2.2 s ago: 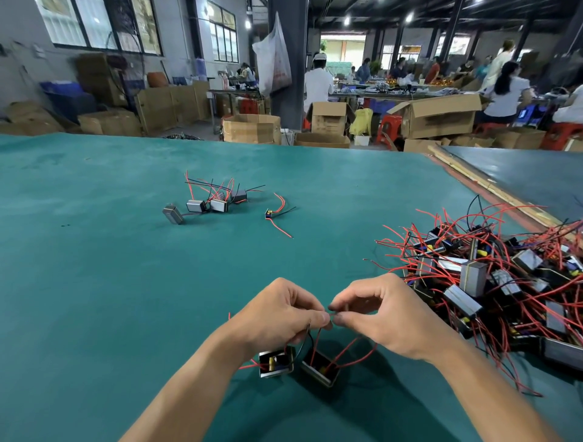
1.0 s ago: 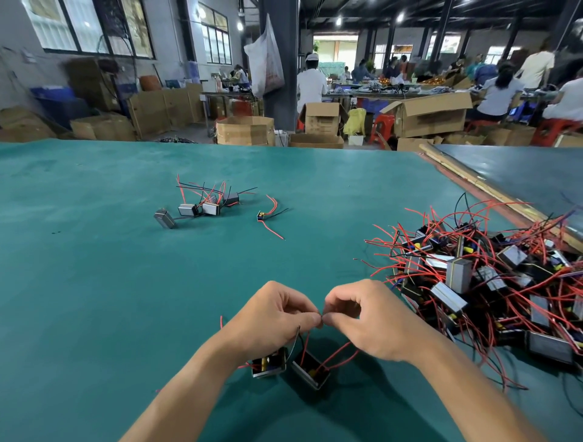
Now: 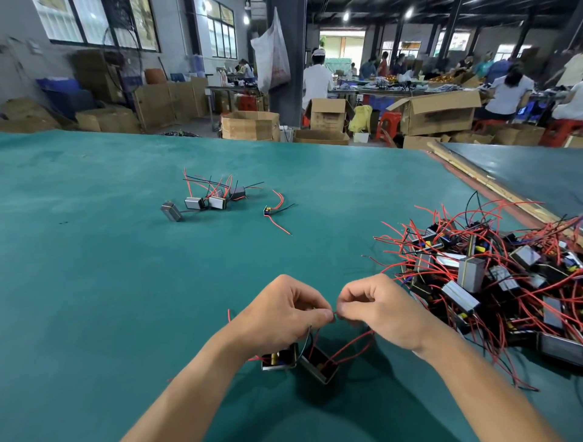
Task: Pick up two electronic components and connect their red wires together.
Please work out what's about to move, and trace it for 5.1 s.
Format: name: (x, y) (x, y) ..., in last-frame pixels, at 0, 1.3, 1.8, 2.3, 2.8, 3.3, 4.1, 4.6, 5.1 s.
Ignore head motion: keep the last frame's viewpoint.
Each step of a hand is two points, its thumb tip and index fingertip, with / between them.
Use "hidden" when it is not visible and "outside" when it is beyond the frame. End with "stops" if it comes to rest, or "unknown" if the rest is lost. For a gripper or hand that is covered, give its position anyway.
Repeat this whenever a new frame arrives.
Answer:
black and silver module with long red wires: (279, 357) (272, 347) (270, 350) (275, 360) (270, 354) (275, 357) (272, 349) stops
black and silver module with red and black wires: (319, 364) (315, 349) (313, 350) (316, 351) (315, 352) (317, 351) (313, 347) stops
left hand: (329, 312)/(330, 326) (317, 298)/(317, 305) (319, 304)/(321, 311) (327, 308)/(326, 318) (321, 305)/(322, 312) (328, 311)/(329, 318) (321, 299)/(322, 307) (324, 306)/(320, 314) (326, 299)/(323, 308)
right hand: (332, 310)/(344, 324) (339, 295)/(333, 296) (324, 305)/(325, 308) (329, 314)/(337, 320) (327, 306)/(327, 309) (334, 313)/(345, 319) (328, 301)/(329, 303) (328, 301)/(332, 309) (330, 305)/(332, 311)

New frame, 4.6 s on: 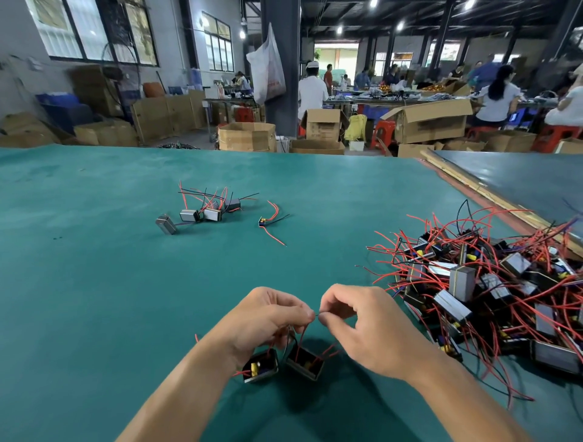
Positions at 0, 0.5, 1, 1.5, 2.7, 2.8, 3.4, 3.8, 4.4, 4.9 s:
black and silver module with long red wires: (261, 366) (264, 367) (265, 361) (262, 354) (263, 356) (265, 355) (319, 323) (310, 331) hidden hidden
black and silver module with red and black wires: (304, 362) (307, 361) (307, 361) (299, 346) (318, 342) (322, 340) (371, 331) (405, 325) stops
gray module with dark and red wires: (166, 224) (166, 224) (166, 224) (166, 224) (166, 224) (166, 224) (166, 224) (166, 224) (166, 224) (198, 244)
left hand: (317, 319)/(313, 327) (318, 312)/(316, 321) (314, 308)/(316, 319) (302, 292)/(300, 300) (303, 291)/(303, 296) (304, 294)/(302, 300) (296, 275)/(281, 277) (279, 275)/(275, 276) (247, 298)/(267, 266) (184, 222)/(176, 200)
right hand: (320, 314)/(325, 322) (323, 317)/(324, 323) (323, 312)/(324, 318) (292, 365)/(301, 346) (281, 351)/(307, 343) (286, 348)/(313, 346) (354, 293)/(363, 283) (294, 331)/(279, 293) (372, 327)/(337, 312) (329, 325)/(318, 330)

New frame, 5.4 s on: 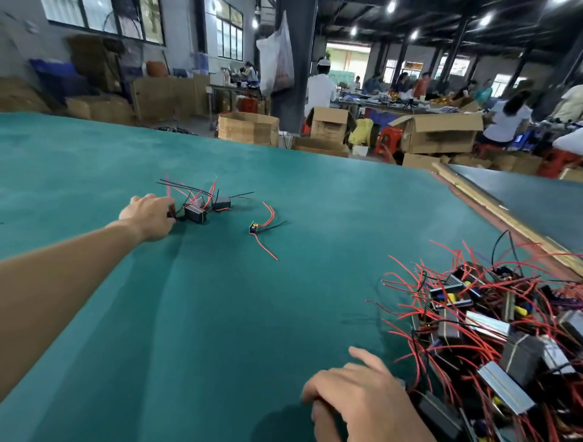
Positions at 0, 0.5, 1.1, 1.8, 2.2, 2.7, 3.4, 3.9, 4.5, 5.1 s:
small silver module with red and black wires: (171, 213) (258, 308) (282, 377) (272, 387) (274, 384) (270, 389) (276, 400) (278, 400) (279, 401) (285, 412)
gray module with dark and red wires: (202, 307) (257, 349) outside outside outside outside outside outside outside outside
small silver module with red wires: (195, 214) (208, 235) (209, 245) stops
left hand: (169, 217)/(171, 212) (268, 315)/(266, 311) (296, 392)/(281, 335) (284, 367)/(285, 361) (283, 348)/(276, 345) (285, 343)/(277, 351) (301, 355)/(304, 358) (303, 367)/(302, 357) (295, 351)/(287, 353) (303, 361)/(300, 363)
right hand: (328, 411)/(317, 432) (318, 384)/(304, 355) (313, 391)/(310, 359) (312, 389)/(321, 390) (313, 399)/(309, 368) (316, 378)/(321, 398) (318, 372)/(319, 395) (305, 410)/(299, 405) (308, 378)/(307, 402) (314, 380)/(308, 363)

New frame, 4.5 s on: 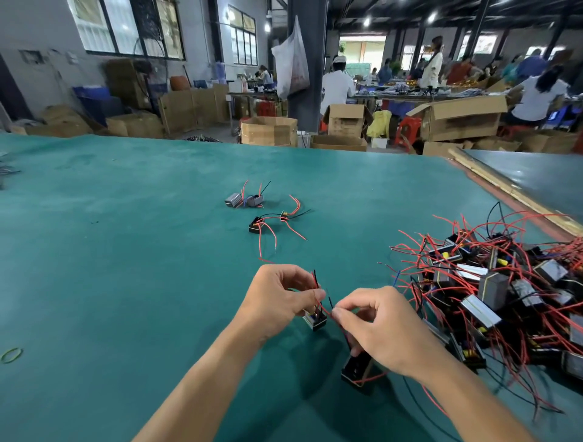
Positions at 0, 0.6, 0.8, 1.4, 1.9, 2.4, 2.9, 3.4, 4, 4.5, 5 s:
small silver module with red and black wires: (315, 318) (319, 325) (321, 329) (317, 336) stops
left hand: (324, 294)/(318, 294) (330, 301)/(328, 300) (330, 302)/(332, 303) (327, 317)/(334, 311) (341, 302)/(333, 309) (345, 311)/(347, 311) (345, 298)/(346, 311) (344, 306)/(339, 318) (343, 302)/(345, 316) (340, 301)/(341, 315) (341, 300)/(339, 315)
right hand: (334, 310)/(334, 323) (339, 314)/(334, 301) (339, 307)/(337, 308) (345, 303)/(347, 311) (344, 296)/(347, 306) (343, 294)/(342, 300) (347, 290)/(344, 290) (349, 295)/(342, 292) (349, 303)/(346, 307) (348, 298)/(344, 300) (347, 294)/(355, 317)

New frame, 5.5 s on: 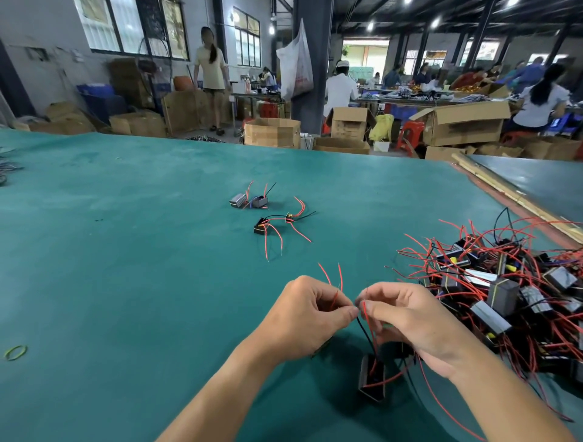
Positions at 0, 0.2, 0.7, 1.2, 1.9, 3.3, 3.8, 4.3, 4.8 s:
small silver module with red and black wires: (319, 348) (318, 350) (316, 350) (318, 347) (316, 347) (319, 348) (308, 353) stops
left hand: (354, 308)/(349, 323) (353, 310)/(349, 325) (351, 306)/(351, 322) (352, 307)/(351, 322) (342, 310)/(346, 323) (354, 310)/(351, 323) (346, 303)/(346, 313) (356, 307)/(350, 318) (362, 309)/(355, 322)
right hand: (358, 306)/(356, 312) (358, 310)/(354, 311) (363, 309)/(354, 312) (355, 300)/(362, 319) (353, 309)/(349, 311) (359, 322)/(366, 326) (348, 307)/(353, 316) (359, 309)/(360, 317) (364, 320)/(370, 326)

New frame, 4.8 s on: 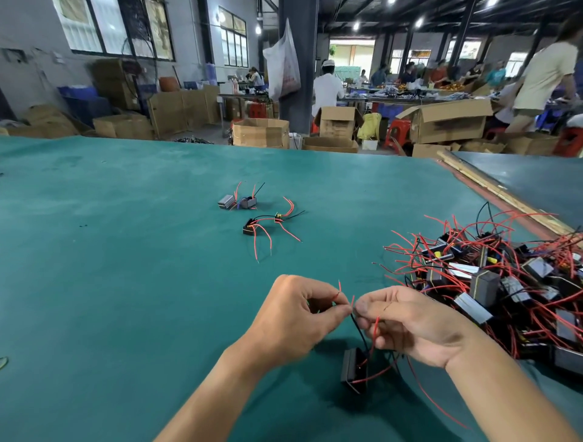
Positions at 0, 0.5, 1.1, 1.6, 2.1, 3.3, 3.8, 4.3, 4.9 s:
small silver module with red and black wires: (300, 350) (300, 349) (298, 357) (302, 360) (304, 360) (303, 364) (296, 352) (295, 351) (291, 352)
gray module with dark and red wires: (353, 369) (348, 367) (334, 375) (345, 366) (355, 366) (345, 372) (345, 377) stops
left hand: (350, 305)/(343, 317) (335, 305)/(332, 310) (333, 297)/(337, 309) (328, 293)/(328, 300) (334, 292)/(333, 298) (344, 313)/(336, 306) (330, 307)/(333, 293) (332, 302)/(336, 300) (338, 304)/(339, 309)
right hand: (352, 315)/(357, 320) (345, 299)/(346, 305) (338, 291)/(338, 300) (331, 312)/(346, 325) (337, 310)/(347, 320) (344, 296)/(342, 306) (337, 305)/(343, 310) (332, 309)/(342, 316) (341, 298)/(340, 306)

